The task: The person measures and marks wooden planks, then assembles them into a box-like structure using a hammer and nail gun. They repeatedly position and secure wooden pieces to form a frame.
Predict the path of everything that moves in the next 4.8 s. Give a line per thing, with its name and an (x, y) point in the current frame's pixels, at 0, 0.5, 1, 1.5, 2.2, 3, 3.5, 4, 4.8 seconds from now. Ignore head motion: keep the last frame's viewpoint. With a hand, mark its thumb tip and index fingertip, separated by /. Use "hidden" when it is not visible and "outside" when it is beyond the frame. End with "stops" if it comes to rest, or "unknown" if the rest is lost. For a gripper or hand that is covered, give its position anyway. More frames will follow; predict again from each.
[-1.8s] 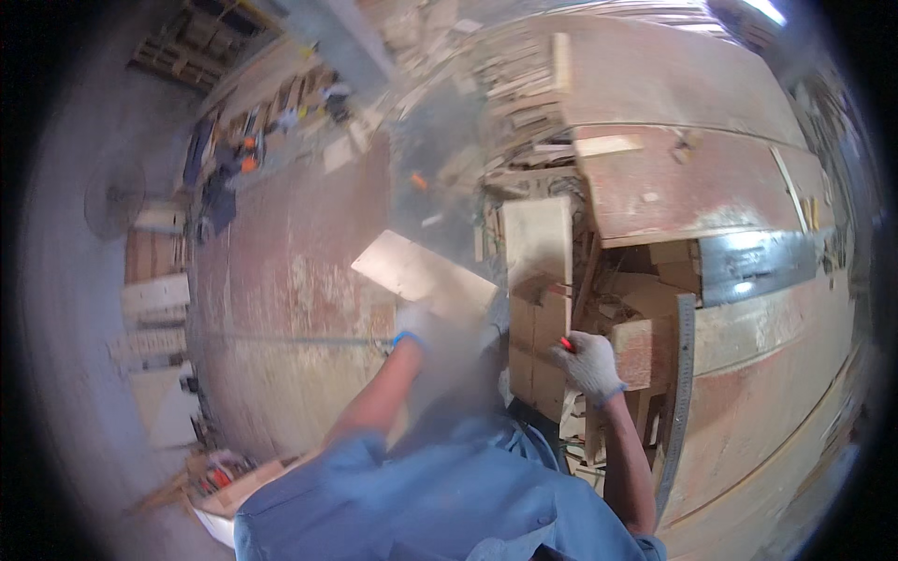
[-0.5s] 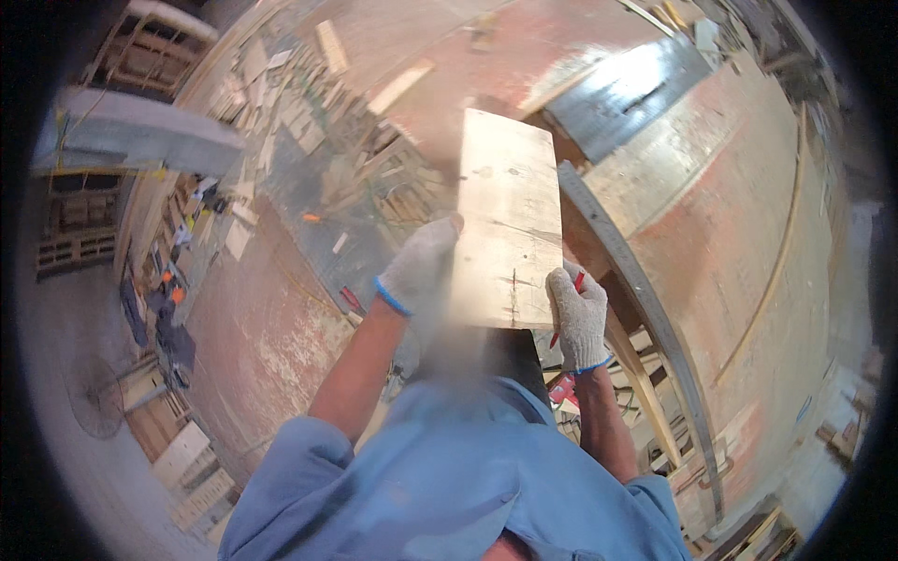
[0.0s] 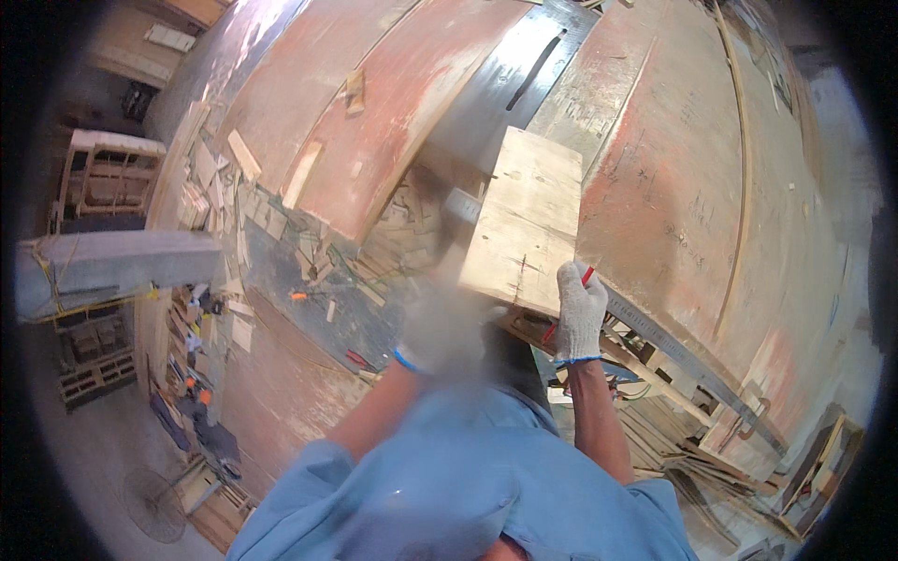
plywood panel with pencil cross mark: (525, 220) (523, 179) (523, 173) (525, 169) (526, 162) (528, 152) (531, 153) (535, 150) (538, 142)
red pencil: (585, 280) (565, 240) (551, 234) (554, 226) (552, 211) (550, 202) (550, 197) (555, 193) (560, 184)
left hand: (459, 294)/(484, 274) (505, 244)/(521, 265) (488, 235)/(507, 253) (499, 237)/(506, 246) (488, 223)/(506, 243) (459, 185)/(461, 192) (464, 189)/(467, 196) (466, 184)/(467, 190) (471, 177)/(474, 183)
right hand: (568, 269)/(558, 274) (555, 228)/(552, 231) (540, 224)/(546, 224) (543, 216)/(551, 218) (545, 203)/(547, 212) (544, 195)/(547, 206) (545, 197)/(551, 207) (549, 189)/(552, 201) (551, 182)/(558, 195)

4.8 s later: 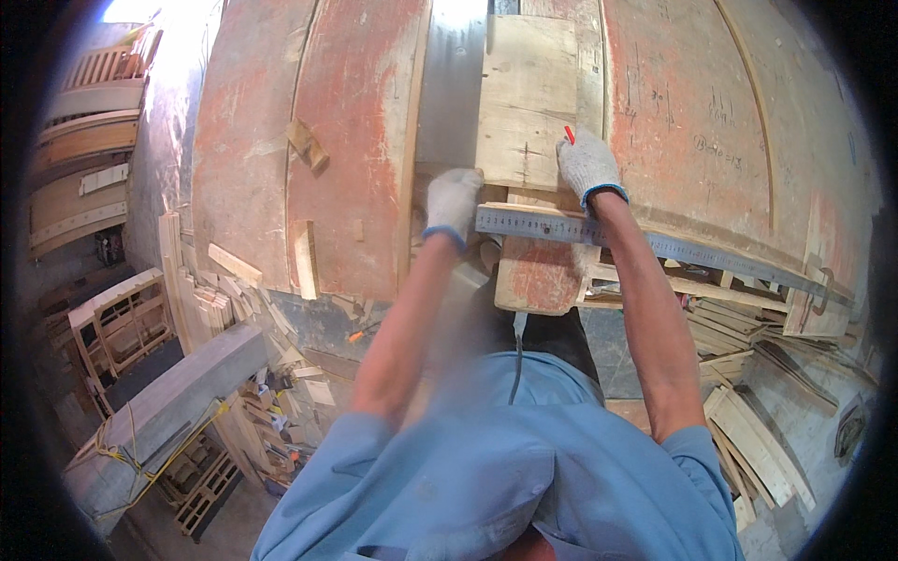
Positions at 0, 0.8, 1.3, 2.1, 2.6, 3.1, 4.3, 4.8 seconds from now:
plywood panel with pencil cross mark: (528, 102) (530, 100) (526, 94) (525, 83) (527, 82) (526, 91) (524, 70) (527, 60)
red pencil: (570, 136) (581, 133) (574, 124) (572, 115) (575, 111) (579, 122) (573, 100) (573, 86)
left hand: (477, 174)/(481, 177) (519, 182)/(543, 184) (562, 188)/(549, 179) (549, 162)/(539, 160) (553, 169)/(543, 166) (551, 173)/(541, 170) (538, 142)/(540, 142) (527, 121)/(542, 122)
right hand: (561, 140)/(572, 147) (568, 135)/(571, 146) (560, 122)/(572, 138) (558, 113)/(572, 127) (562, 107)/(573, 121) (565, 116)/(574, 135) (560, 96)/(571, 114) (561, 83)/(574, 103)

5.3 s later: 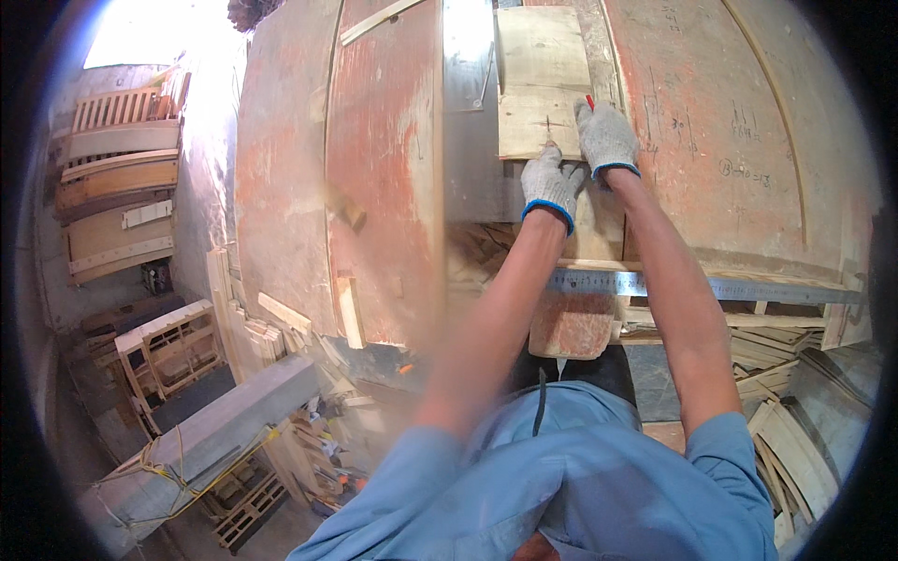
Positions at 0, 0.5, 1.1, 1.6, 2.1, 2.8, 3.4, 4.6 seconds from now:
plywood panel with pencil cross mark: (543, 83) (539, 66) (535, 49) (530, 32) (569, 104) (560, 431) (608, 440) (655, 554)
red pencil: (591, 104) (586, 84) (579, 59) (586, 49) (694, 191) (725, 324) hidden hidden
left hand: (545, 143)/(556, 139) (541, 123)/(551, 119) (542, 98)/(549, 93) (536, 86)/(537, 79) (555, 196)/(557, 182) (549, 478)/(554, 468) (610, 470)/(610, 463) (687, 546)/(693, 545)
right hand: (578, 104)/(593, 118) (575, 85)/(588, 99) (566, 59)/(580, 74) (570, 52)/(578, 64) (689, 196)/(691, 187) (574, 356)/(571, 331) (565, 420)/(571, 411) outside

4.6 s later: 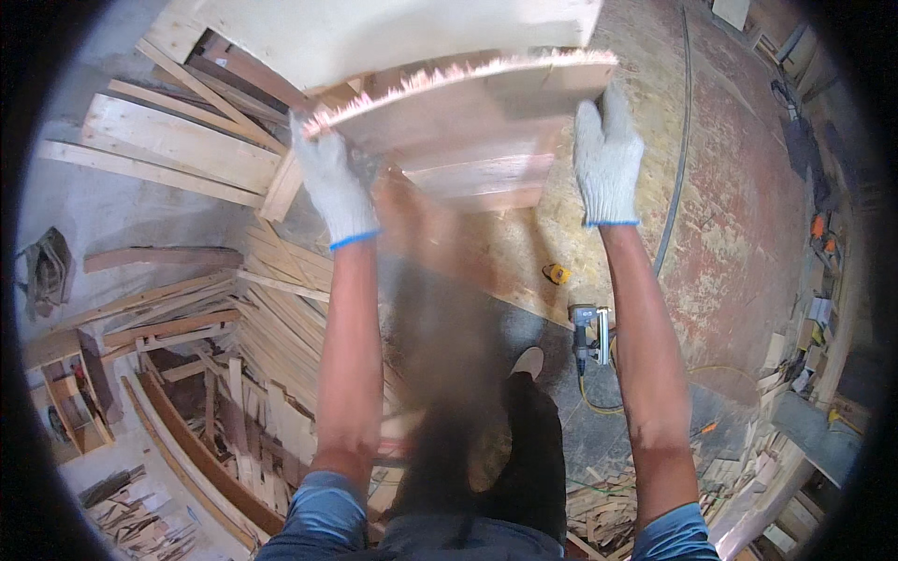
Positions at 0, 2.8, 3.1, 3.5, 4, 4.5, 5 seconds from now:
plywood panel with pencil cross mark: (460, 109) hidden hidden (451, 84) (450, 95) (465, 104) (270, 104)
blue and silver pneumatic nail gun: (589, 334) (600, 323) (591, 322) (584, 314) (579, 317) (579, 336) (579, 336)
wooden-handled claw hammer: (619, 367) (619, 367) (619, 367) (619, 367) (619, 367) (619, 367) (627, 304)
right hand: (590, 102)/(600, 78) (581, 322)/(595, 316) (612, 334)/(613, 334) (613, 287)/(615, 289) (614, 285)/(616, 288) (633, 341)/(635, 345) (614, 306)/(614, 315)

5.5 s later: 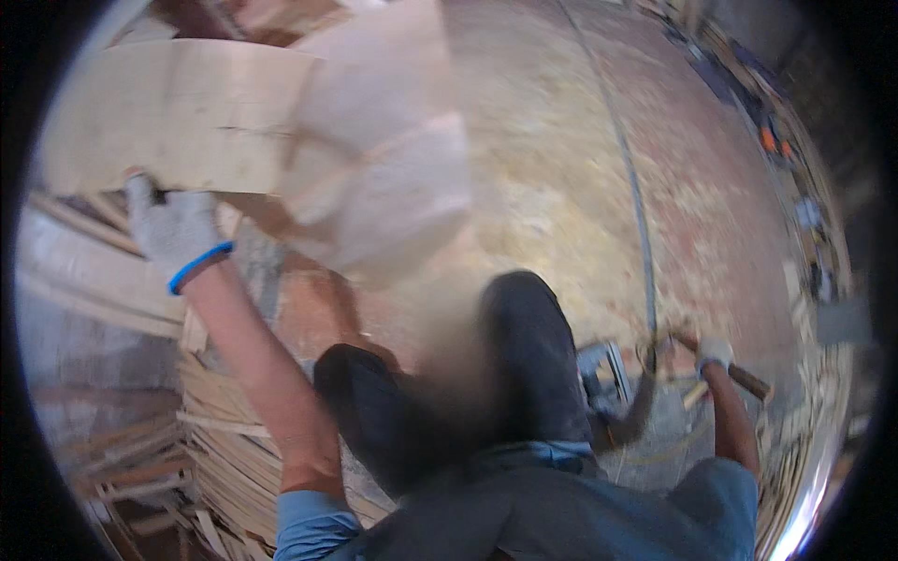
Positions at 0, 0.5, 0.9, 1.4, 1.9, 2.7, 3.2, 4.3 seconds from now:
plywood panel with pencil cross mark: (180, 118) (201, 97) (265, 39) outside (243, 7) (245, 13) (242, 20) (245, 2)
wooden-handled claw hammer: (716, 363) (698, 285) stops
left hand: (155, 163)/(169, 145) (165, 154)/(186, 121) (168, 164)/(173, 153) (125, 89)/(104, 101) (145, 113)/(121, 126) (159, 104)/(130, 115) (158, 112)/(125, 126) (153, 60)/(100, 62)
right hand: (705, 348)/(708, 346) (539, 176)/(530, 165) (452, 0)/(456, 15) outside outside outside outside outside

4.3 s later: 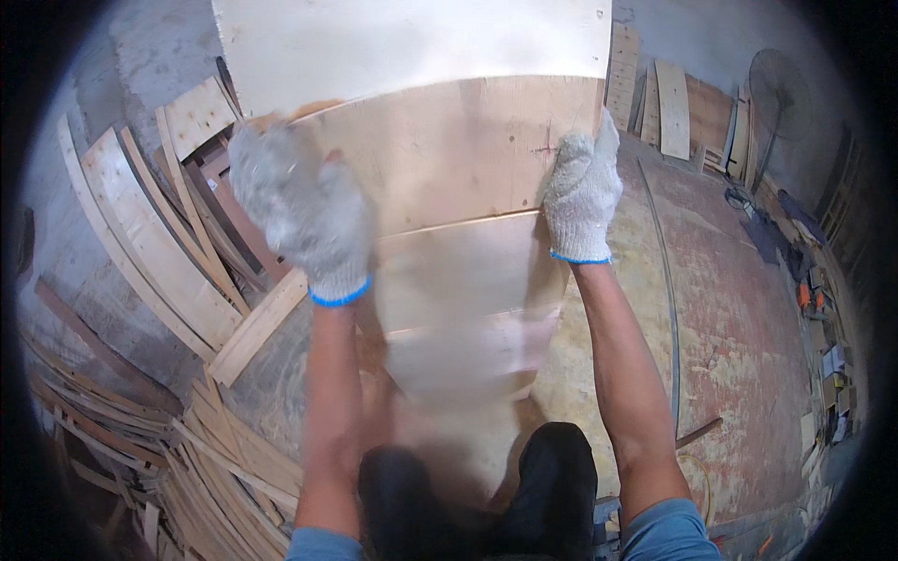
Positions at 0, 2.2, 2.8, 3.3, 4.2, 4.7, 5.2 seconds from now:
plywood panel with pencil cross mark: (428, 157) (407, 120) (462, 154) (453, 161) (430, 157) (368, 141) (330, 134)
wooden-handled claw hammer: (693, 436) (693, 436) (658, 454) (628, 469) (635, 475) (641, 477) (647, 465)
left hand: (326, 158)/(278, 123) (348, 121)/(355, 77) (383, 133)/(391, 90) (405, 141)/(410, 98) (348, 194)/(349, 162) unknown
right hand: (571, 139)/(599, 110) (640, 487)/(645, 488) (610, 464)/(620, 470) (630, 447)/(636, 440) (642, 469)/(648, 466) (643, 469)/(646, 473) (619, 485)/(629, 485)

